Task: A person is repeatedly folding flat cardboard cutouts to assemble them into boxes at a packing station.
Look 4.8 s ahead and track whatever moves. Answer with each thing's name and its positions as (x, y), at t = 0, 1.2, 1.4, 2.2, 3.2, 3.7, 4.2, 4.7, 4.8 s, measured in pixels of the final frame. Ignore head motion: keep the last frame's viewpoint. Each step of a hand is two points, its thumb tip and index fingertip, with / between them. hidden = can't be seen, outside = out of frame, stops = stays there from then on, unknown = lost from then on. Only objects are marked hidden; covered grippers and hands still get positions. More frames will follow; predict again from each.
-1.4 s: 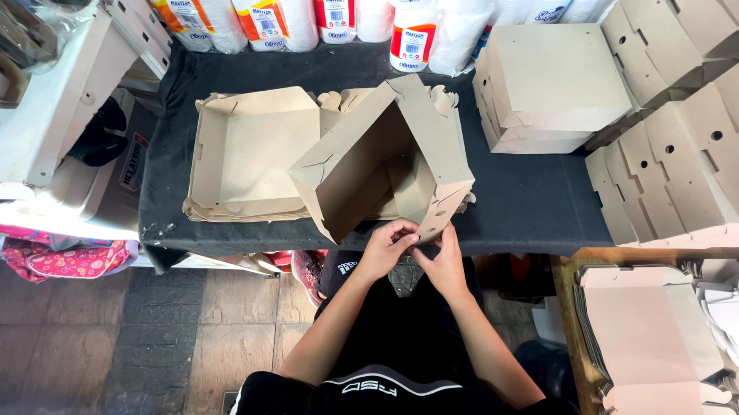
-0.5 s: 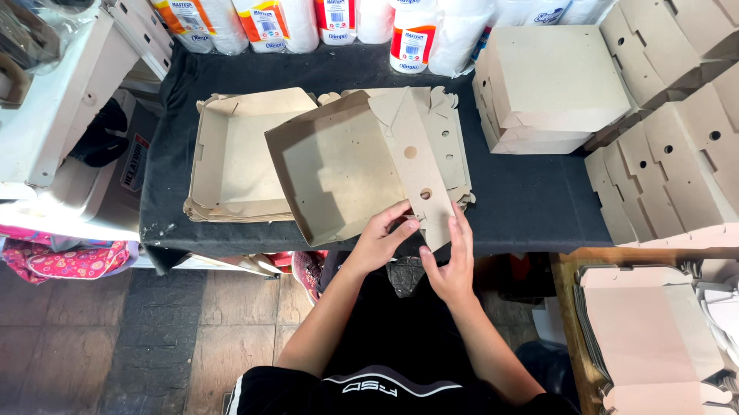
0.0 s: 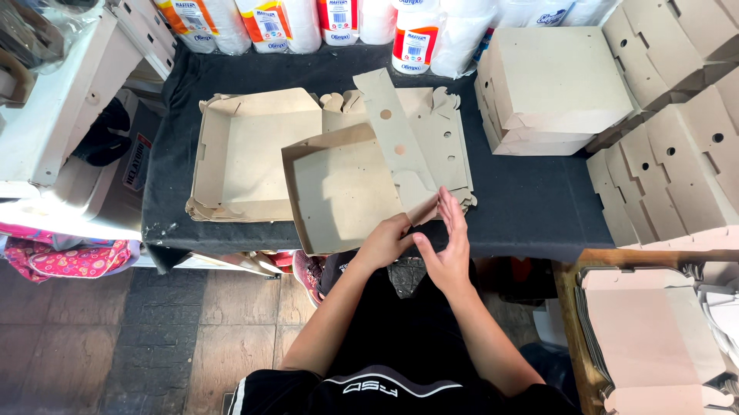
brown cardboard clamshell box: (367, 173) (382, 172) (386, 173) (415, 171) (418, 171) stops
left hand: (417, 237)/(410, 232) (410, 226)/(413, 226) (414, 224)/(416, 223) (408, 152)/(404, 136) (415, 136)/(412, 127) (417, 136)/(414, 126) (414, 135)/(414, 127) (416, 137)/(412, 129) (425, 133)/(414, 131)
right hand: (414, 233)/(454, 196) (414, 235)/(442, 210) (413, 232)/(446, 210) (439, 227)/(483, 208) (435, 231)/(475, 208) (433, 232)/(473, 207) (432, 229)/(473, 207) (442, 223)/(463, 211) (444, 225)/(448, 218)

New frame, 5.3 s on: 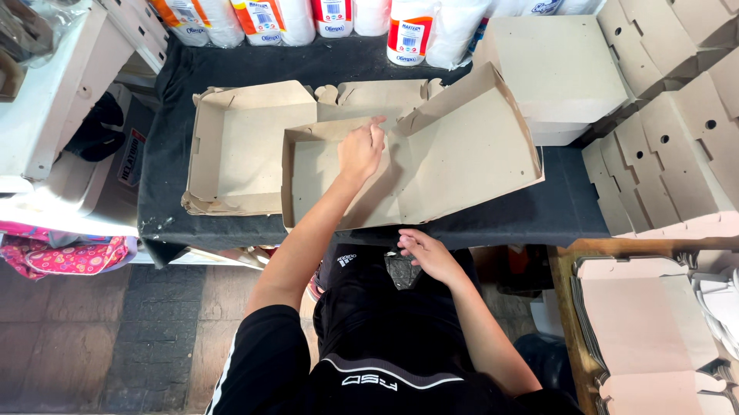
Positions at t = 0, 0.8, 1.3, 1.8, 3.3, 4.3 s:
left hand: (374, 129)/(385, 122) (322, 232)/(320, 229) (314, 239)/(315, 237) (308, 234)/(311, 236) (316, 235)/(312, 223) (304, 134)/(306, 136)
right hand: (405, 238)/(398, 233) (356, 240)/(354, 231) (361, 228)/(355, 232) (361, 229)/(354, 232) (362, 230)/(357, 236) (363, 245)/(356, 250)

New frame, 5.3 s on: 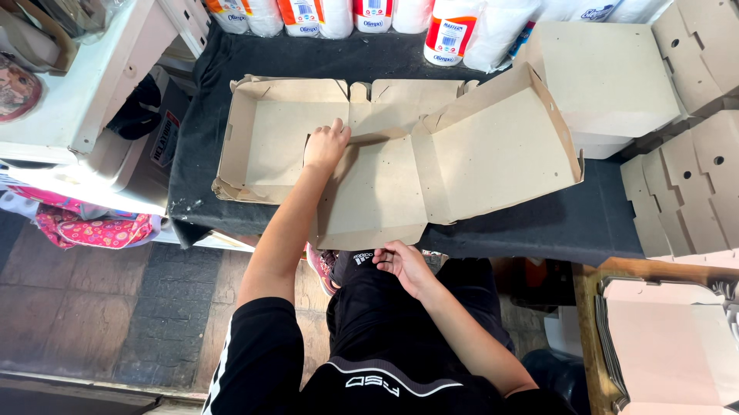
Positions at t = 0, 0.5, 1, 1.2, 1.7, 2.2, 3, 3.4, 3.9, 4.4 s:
brown cardboard clamshell box: (433, 167) (422, 166) (406, 157) (404, 160) (404, 149) (390, 147) (347, 138) (347, 141) (357, 135) (359, 142)
left hand: (339, 138)/(339, 140) (317, 141)/(307, 114) (350, 225)/(353, 184) (331, 239)/(347, 200) (315, 213)/(338, 197) (301, 202)/(323, 186) (256, 204)/(268, 189) (258, 202)/(272, 187) (269, 186)/(281, 177) (276, 197)/(290, 188)
right hand: (385, 244)/(378, 249) (379, 242)/(372, 247) (362, 223)/(355, 227) (360, 221)/(352, 225) (443, 221)/(444, 211) (474, 207)/(473, 196) (409, 185)/(409, 168) (414, 199)/(422, 175) (439, 189)/(448, 164) (433, 205)/(441, 187)

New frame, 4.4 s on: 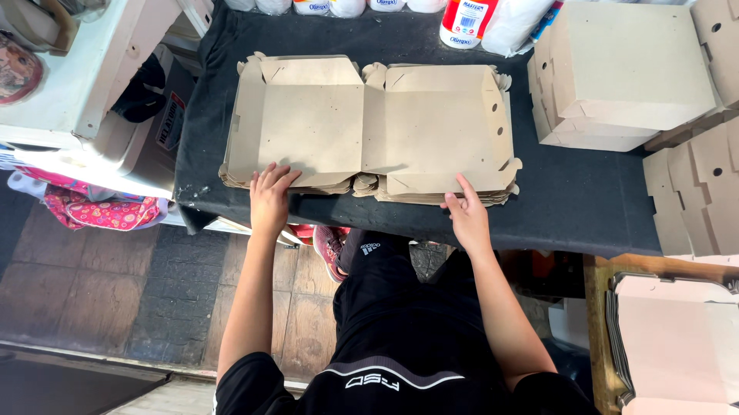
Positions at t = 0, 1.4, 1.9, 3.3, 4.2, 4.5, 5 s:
brown cardboard clamshell box: (372, 127) (407, 113) (438, 93) stops
brown cardboard clamshell box: (624, 67) (624, 67) (624, 67) (612, 56) (466, 103) (449, 120) (445, 121)
left hand: (286, 183)/(300, 174) (430, 200)/(435, 188) (456, 206)/(462, 193) (456, 208)/(461, 193) (432, 174)/(439, 137) (440, 150)/(428, 110) (425, 158)/(415, 128)
right hand: (448, 195)/(457, 176) (508, 192)/(513, 182) (528, 176)/(531, 163) (560, 118)/(597, 79) (496, 158)/(533, 113) (479, 172)/(530, 118) (502, 162)/(509, 127)

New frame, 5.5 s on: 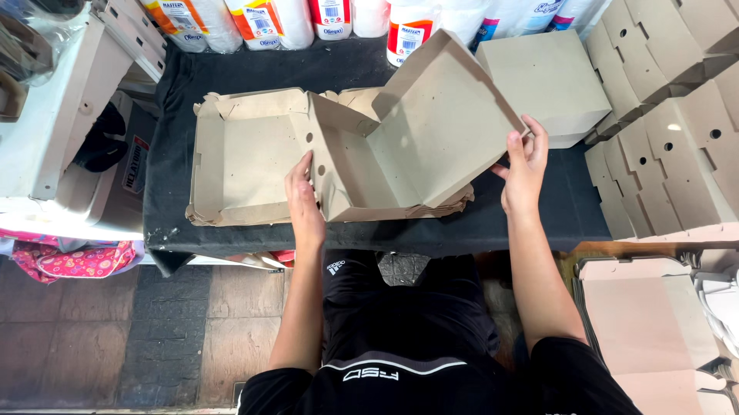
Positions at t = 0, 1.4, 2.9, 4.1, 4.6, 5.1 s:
brown cardboard clamshell box: (404, 144) (391, 154) (388, 166) (357, 162) (348, 161) (346, 162)
left hand: (297, 181)/(307, 153) (378, 210)/(378, 208) (357, 135)/(359, 137) (447, 221)/(446, 215) (439, 216)/(436, 217) (437, 218)/(431, 220)
right hand: (516, 133)/(526, 119) (514, 171)/(520, 164) (509, 199)/(518, 188) (484, 205)/(480, 204) (468, 211)/(468, 206) (453, 218)/(465, 207)

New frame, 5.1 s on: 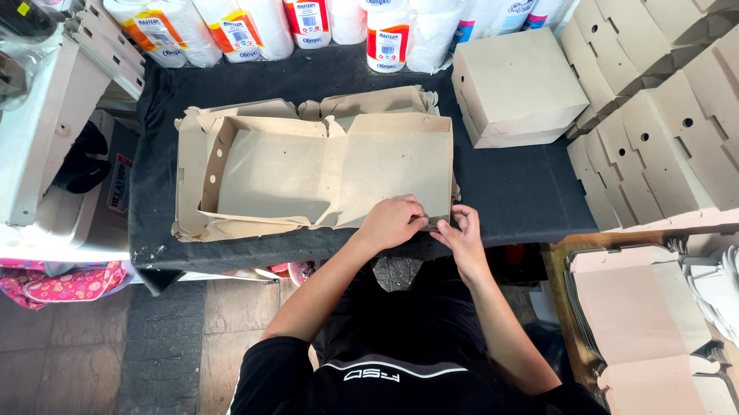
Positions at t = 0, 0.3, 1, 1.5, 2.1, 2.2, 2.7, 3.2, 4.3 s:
brown cardboard clamshell box: (331, 171) (331, 171) (327, 180) (327, 179) (327, 182) (327, 179) (327, 167) (326, 156) (325, 165)
left hand: (425, 221)/(420, 223) (427, 222)/(421, 223) (413, 134)/(418, 100) (413, 129)/(416, 122) (409, 130)/(413, 130) (409, 129)/(413, 125) (396, 151)/(392, 148) (346, 174)/(362, 173) (246, 243)/(251, 240)
right hand: (441, 220)/(453, 208) (444, 222)/(451, 209) (451, 246)/(454, 209) (446, 257)/(450, 215) (454, 253)/(455, 217) (457, 249)/(456, 212) (465, 208)/(468, 179) (464, 192)/(471, 175) (326, 220)/(319, 208)

